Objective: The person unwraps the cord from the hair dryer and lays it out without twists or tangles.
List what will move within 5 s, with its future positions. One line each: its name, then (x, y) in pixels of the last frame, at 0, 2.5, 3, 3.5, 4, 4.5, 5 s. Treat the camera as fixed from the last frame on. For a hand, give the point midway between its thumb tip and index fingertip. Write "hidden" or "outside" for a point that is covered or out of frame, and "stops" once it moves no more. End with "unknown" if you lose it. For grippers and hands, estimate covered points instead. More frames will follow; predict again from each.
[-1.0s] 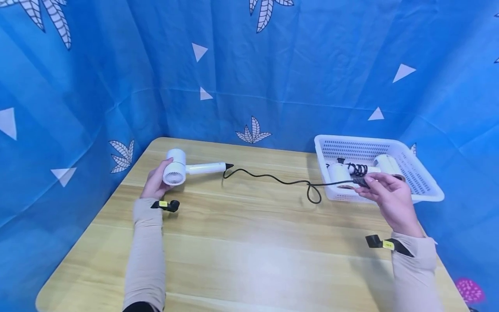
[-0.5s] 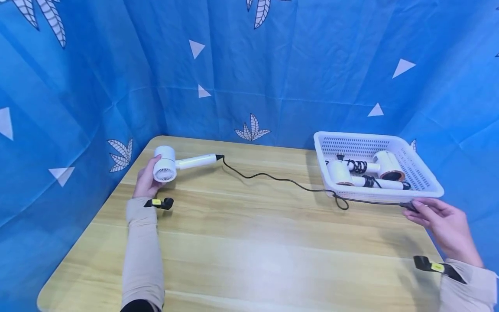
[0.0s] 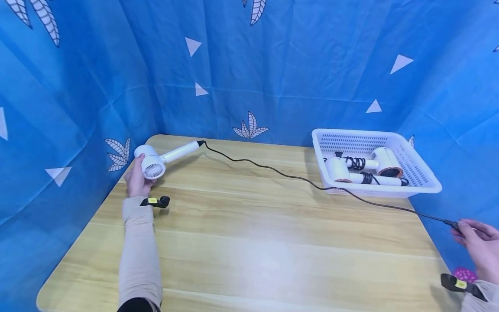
white hair dryer with black cord: (154, 161) (214, 150) (211, 151) (211, 151) (211, 152) (212, 151) (215, 150)
left hand: (142, 157) (206, 147) (204, 149) (204, 148) (201, 143) (203, 146) (207, 145)
right hand: (459, 220) (406, 266) (386, 245) (386, 230) (371, 220) (377, 225) (379, 229)

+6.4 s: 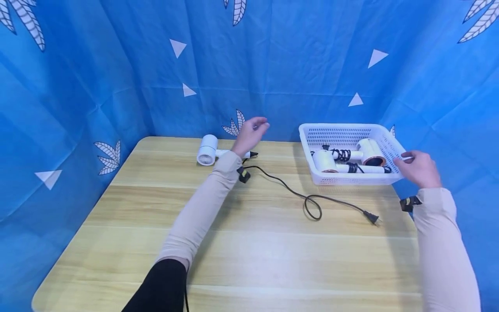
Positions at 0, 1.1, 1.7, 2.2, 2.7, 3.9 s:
white hair dryer with copper ring and black cord: (327, 163) (343, 169) (347, 170) (344, 168) (340, 165) (336, 146)
left hand: (265, 121) (337, 167) (337, 165) (339, 166) (341, 165) (325, 140)
right hand: (398, 157) (378, 167) (365, 164) (374, 169) (373, 160) (377, 135)

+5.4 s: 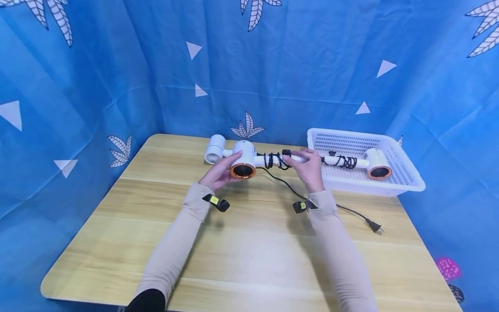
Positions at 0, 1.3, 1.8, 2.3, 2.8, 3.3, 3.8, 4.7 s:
white hair dryer with copper ring and black cord: (246, 159) (232, 172) (233, 172) (232, 173) (232, 172) (231, 169) (229, 167) (226, 164)
left hand: (238, 155) (225, 166) (226, 166) (225, 166) (225, 166) (223, 164) (221, 162) (217, 159)
right hand: (285, 155) (276, 167) (279, 165) (282, 165) (286, 162) (286, 158) (282, 165) (280, 182)

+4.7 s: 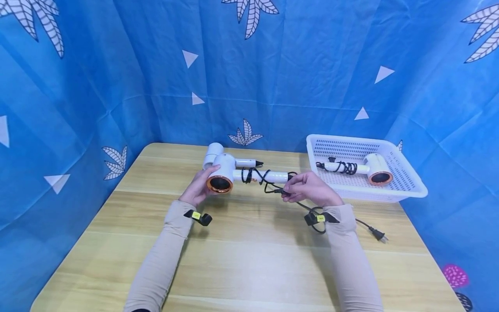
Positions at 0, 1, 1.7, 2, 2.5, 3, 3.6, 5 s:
right hand: (281, 191) (289, 187) (298, 177) (302, 173) (304, 166) (301, 171) (294, 183) (295, 189)

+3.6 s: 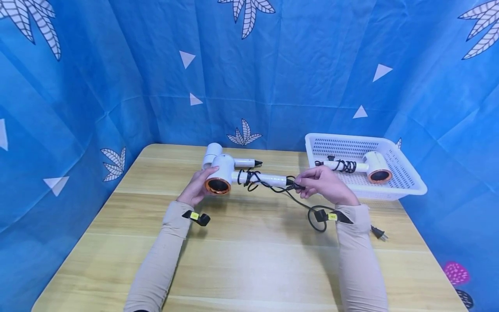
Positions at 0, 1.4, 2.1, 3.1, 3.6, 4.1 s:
right hand: (293, 183) (294, 189) (300, 179) (315, 158) (316, 157) (310, 167)

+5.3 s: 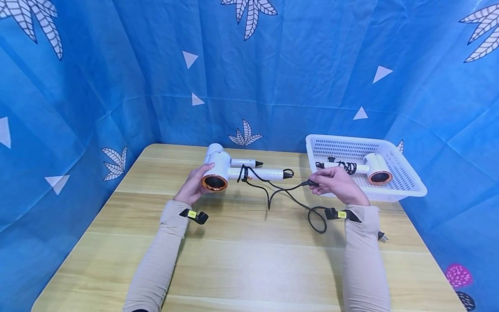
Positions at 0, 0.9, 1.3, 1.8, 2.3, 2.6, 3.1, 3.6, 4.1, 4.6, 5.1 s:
right hand: (308, 179) (318, 169) (324, 161) (334, 151) (343, 148) (350, 148) (350, 153) (343, 162) (337, 176) stops

